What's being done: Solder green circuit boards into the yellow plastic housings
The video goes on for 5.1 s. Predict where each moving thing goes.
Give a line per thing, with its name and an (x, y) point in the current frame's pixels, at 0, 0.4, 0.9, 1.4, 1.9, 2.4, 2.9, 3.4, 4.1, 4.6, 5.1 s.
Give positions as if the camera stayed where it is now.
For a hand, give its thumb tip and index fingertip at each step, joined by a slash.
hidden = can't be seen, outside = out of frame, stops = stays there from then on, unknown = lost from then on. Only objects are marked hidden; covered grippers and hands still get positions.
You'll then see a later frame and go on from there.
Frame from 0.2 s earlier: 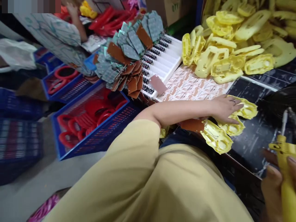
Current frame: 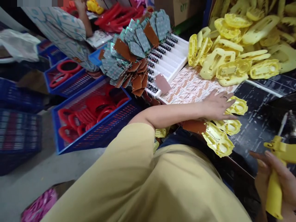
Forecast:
yellow soldering gun: hidden hidden (266, 140) (274, 143) outside (288, 131) (251, 115) outside (279, 157) (275, 154) (280, 156)
yellow plastic housing: (235, 105) (235, 105) (235, 105) (235, 105) (235, 105) (235, 105) (232, 109) (237, 114) stops
brown-backed green circuit board: (162, 84) (163, 85) (213, 107) (233, 129) (209, 129) (205, 120) hidden hidden hidden hidden hidden
left hand: (229, 114)/(232, 100) (168, 79)/(159, 77) (213, 98)/(202, 98) (257, 125)/(244, 119) (251, 129)/(239, 126) (244, 115)/(237, 115) (227, 102)/(228, 103) (229, 108)/(230, 110) stops

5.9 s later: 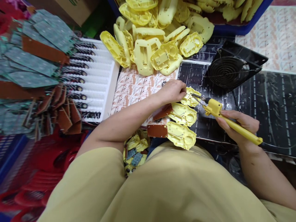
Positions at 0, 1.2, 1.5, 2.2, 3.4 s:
yellow soldering gun: (226, 119) (228, 124) (222, 125) (221, 126) (236, 129)
left hand: (182, 93)/(184, 95) (182, 95)/(185, 94) (180, 96)/(183, 97) (180, 97)/(183, 97) (160, 137)/(176, 112)
right hand: (213, 118)/(217, 115) (216, 122)/(226, 110) (210, 123)/(214, 123) (209, 123)/(213, 125) (220, 128)/(220, 120)

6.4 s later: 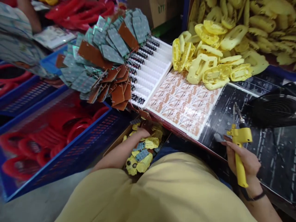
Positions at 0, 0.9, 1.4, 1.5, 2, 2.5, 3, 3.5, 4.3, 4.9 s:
yellow soldering gun: (240, 151) (245, 150) (247, 150) (259, 153) (225, 146) (283, 158) (253, 147) (253, 146) (237, 143) (253, 149)
yellow plastic housing: hidden hidden (217, 86) (217, 108) (208, 141) (243, 153) (233, 142) (231, 142) (219, 140) (222, 140)
yellow plastic housing: hidden hidden hidden hidden (207, 115) (213, 110) (221, 122) (221, 122) (216, 121) (217, 121)
yellow plastic housing: hidden hidden hidden hidden (201, 115) (201, 115) (199, 110) (203, 109) (210, 104) (206, 105)
left hand: (155, 132)/(154, 127) (215, 76)/(210, 57) (214, 93)/(207, 85) (213, 111)/(211, 103) (202, 145)/(212, 124) (208, 117)/(214, 118) (201, 116)/(204, 115) (186, 114)/(194, 107) (206, 120)/(213, 110) (132, 75)/(133, 75)
right hand: (226, 145)/(221, 139) (230, 143)/(232, 140) (234, 143)/(235, 140) (237, 144)/(248, 141) (210, 150)/(215, 144) (248, 155)/(261, 149) (236, 145)/(241, 141) (232, 146)/(237, 138) (222, 144)/(230, 135) (234, 140)/(249, 135)

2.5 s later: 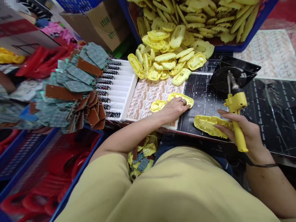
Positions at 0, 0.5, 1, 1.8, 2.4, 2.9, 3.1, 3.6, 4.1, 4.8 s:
yellow soldering gun: (236, 117) (221, 118) (219, 117) (206, 120) (217, 120) (221, 119) (221, 119) (204, 116) (207, 113) (212, 116)
yellow plastic housing: (212, 126) (206, 121) (204, 120) (194, 123) (196, 122) (200, 121) (199, 121) (188, 125) stops
yellow plastic housing: (181, 100) (192, 107) (192, 107) (184, 108) stops
yellow plastic housing: (158, 106) (157, 105) (168, 103) (172, 95) stops
brown-backed green circuit board: hidden hidden hidden hidden hidden hidden hidden (139, 111) (184, 115) (188, 119)
left hand: (181, 107)/(188, 106) (174, 109)/(178, 107) (163, 112)/(169, 103) (179, 111)/(184, 100) (101, 97)/(103, 97) (131, 117)/(128, 121) (127, 119)/(129, 121) (131, 93)/(132, 101) (176, 118)/(177, 108) (174, 120)/(183, 120)
right hand: (216, 126)/(220, 116) (208, 122)/(211, 116) (206, 124)/(206, 115) (199, 126)/(196, 115) (206, 119)/(206, 109) (210, 120)/(209, 109) (209, 119)/(208, 108) (187, 128)/(191, 113) (188, 116)/(194, 111) (192, 119)/(201, 113)

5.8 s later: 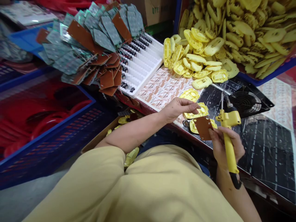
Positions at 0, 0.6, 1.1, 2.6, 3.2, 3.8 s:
yellow soldering gun: (228, 136) (217, 133) (215, 135) hidden (230, 158) (237, 160)
yellow plastic housing: (195, 126) (195, 126) (203, 129) (197, 129) stops
brown-backed green circuit board: (203, 128) (201, 124) (182, 125) hidden hidden hidden
left hand: (205, 108)/(199, 111) (215, 110)/(201, 111) (199, 123)/(200, 126) (192, 123)/(190, 124) stops
right hand: (207, 131)/(214, 131) (200, 132)/(205, 129) (202, 135)/(204, 128) unknown

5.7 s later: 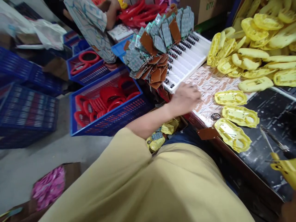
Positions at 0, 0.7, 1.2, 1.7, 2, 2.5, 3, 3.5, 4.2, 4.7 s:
yellow soldering gun: hidden hidden outside outside outside outside outside (294, 143) (266, 126) outside
yellow plastic housing: (240, 116) (240, 116) (240, 116) (240, 116) (240, 116) (240, 116) (240, 116) (240, 116) (243, 121) (242, 123)
brown-backed green circuit board: hidden (188, 75) (248, 128) (264, 139) (268, 143) (263, 139) (228, 143) (229, 136) (209, 117) hidden
left hand: (202, 102)/(197, 103) (185, 70)/(177, 70) (243, 113)/(241, 116) (245, 135)/(256, 127) (252, 141)/(256, 139) (275, 133)/(248, 127) (274, 151)/(243, 130) (268, 138)/(239, 124) (235, 115)/(236, 117) (234, 118)/(233, 120)

